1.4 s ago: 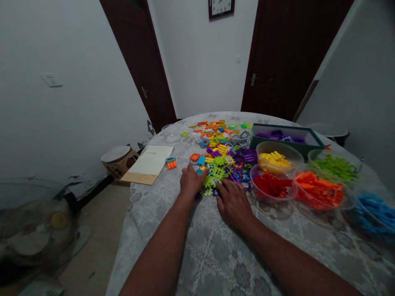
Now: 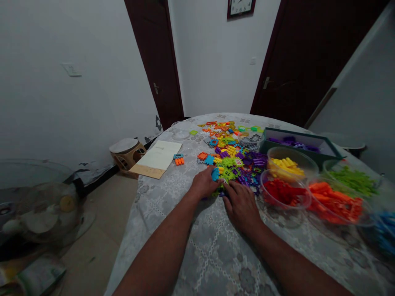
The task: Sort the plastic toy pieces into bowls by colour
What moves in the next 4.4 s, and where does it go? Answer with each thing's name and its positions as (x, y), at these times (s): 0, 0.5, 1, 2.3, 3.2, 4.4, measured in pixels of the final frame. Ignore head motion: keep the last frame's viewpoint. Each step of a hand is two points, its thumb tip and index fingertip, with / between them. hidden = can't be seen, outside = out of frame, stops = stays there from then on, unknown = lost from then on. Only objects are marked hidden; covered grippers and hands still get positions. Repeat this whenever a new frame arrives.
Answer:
handful of mixed plastic toy pieces: (217, 178) (217, 177) hidden (228, 189) (231, 200) (229, 183)
blue gear-shaped toy piece: (215, 173) (213, 171) hidden (222, 173) (228, 180) hidden
blue square toy piece: hidden hidden hidden (229, 196) (231, 206) (228, 189)
right hand: (226, 197)/(224, 185) (228, 197)/(223, 183) (230, 194)/(227, 182) (252, 188)/(245, 177) (232, 180)/(226, 174) (308, 202)/(305, 191)

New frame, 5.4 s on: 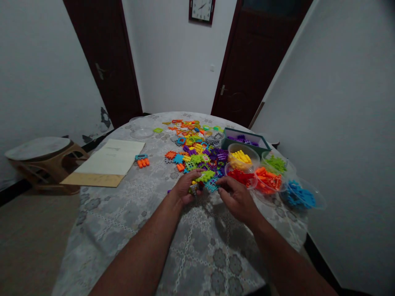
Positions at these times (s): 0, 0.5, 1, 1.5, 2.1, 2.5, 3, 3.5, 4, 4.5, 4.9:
blue square toy piece: (211, 187) (258, 176) (309, 192) hidden hidden hidden hidden hidden hidden hidden hidden
lime green toothed toy piece: (206, 176) (204, 173) (205, 174) (209, 176) (210, 178) (215, 178) (277, 154) hidden hidden hidden hidden
green toy piece with white grid: hidden hidden hidden hidden hidden hidden (209, 180) (210, 180) (212, 179) (246, 165) hidden
left hand: (204, 175)/(204, 171) (203, 173)/(203, 167) (203, 175)/(203, 168) (207, 176)/(206, 171) (211, 178)/(210, 173) (212, 180)/(211, 173) (211, 179)/(209, 173) (214, 179)/(210, 173) (215, 180)/(212, 176) (211, 179)/(209, 172) (211, 177)/(207, 172)
right hand: (220, 189)/(216, 186) (265, 190)/(260, 182) (325, 194)/(314, 190) (276, 185)/(267, 180) (214, 184)/(212, 176) (221, 185)/(220, 177) (280, 158)/(280, 150) (270, 165)/(265, 160) (211, 188)/(211, 174) (247, 171)/(250, 160) (281, 157)/(288, 149)

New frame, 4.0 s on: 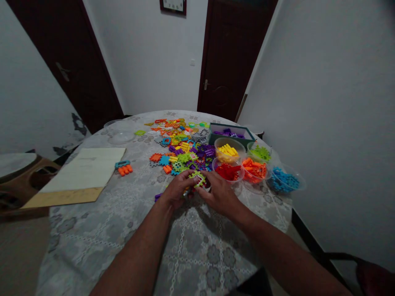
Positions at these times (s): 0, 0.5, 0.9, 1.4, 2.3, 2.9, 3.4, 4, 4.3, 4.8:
handful of mixed plastic toy pieces: (193, 183) (191, 181) (190, 183) (192, 188) (181, 185) (180, 185) (181, 179) (185, 183) hidden hidden
green toy piece with white grid: (198, 178) (230, 159) hidden hidden hidden hidden hidden hidden hidden hidden
grey toy piece: hidden hidden hidden hidden (184, 184) (200, 157) (198, 138) hidden hidden hidden
small yellow toy piece: hidden hidden hidden hidden (180, 182) (180, 184) (181, 178) (185, 181) (196, 171) hidden
lime green square frame piece: hidden hidden hidden hidden hidden (181, 190) (182, 183) (184, 186) (187, 182) (190, 178)
left hand: (201, 179)/(199, 174) (197, 179)/(195, 171) (197, 177)/(193, 172) (201, 180)/(197, 177) (174, 161)/(187, 170) (175, 163)/(185, 171) (176, 173)/(180, 168) (184, 176)/(187, 169) (187, 171)/(190, 170) (190, 168)/(189, 170)
right hand: (198, 187)/(197, 173) (232, 165)/(234, 154) (263, 147)/(268, 138) (204, 185)/(201, 179) (188, 192)/(183, 181) (200, 154)/(199, 155) (201, 139)/(199, 137) (189, 182)/(183, 179) (203, 171)/(201, 170) (212, 165)/(209, 160)

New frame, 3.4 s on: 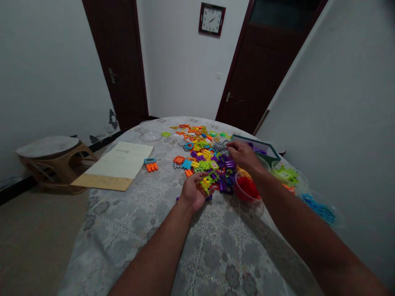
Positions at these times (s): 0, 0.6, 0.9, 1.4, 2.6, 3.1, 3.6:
small yellow toy piece: (205, 184) (210, 188) (221, 180) hidden hidden hidden hidden
lime green square frame piece: (206, 190) (208, 193) (212, 189) (215, 186) (281, 165) hidden hidden
left hand: (202, 179)/(205, 174) (209, 183)/(213, 177) (212, 178)/(215, 178) (217, 176)/(214, 178) (196, 169)/(193, 171) (180, 168)/(176, 166) (167, 166)/(157, 157)
right hand: (228, 149)/(225, 147) (213, 190)/(208, 185) (228, 181)/(226, 180) (239, 177)/(236, 172) (283, 164)/(280, 158) (201, 209)/(195, 201) (201, 210)/(194, 205)

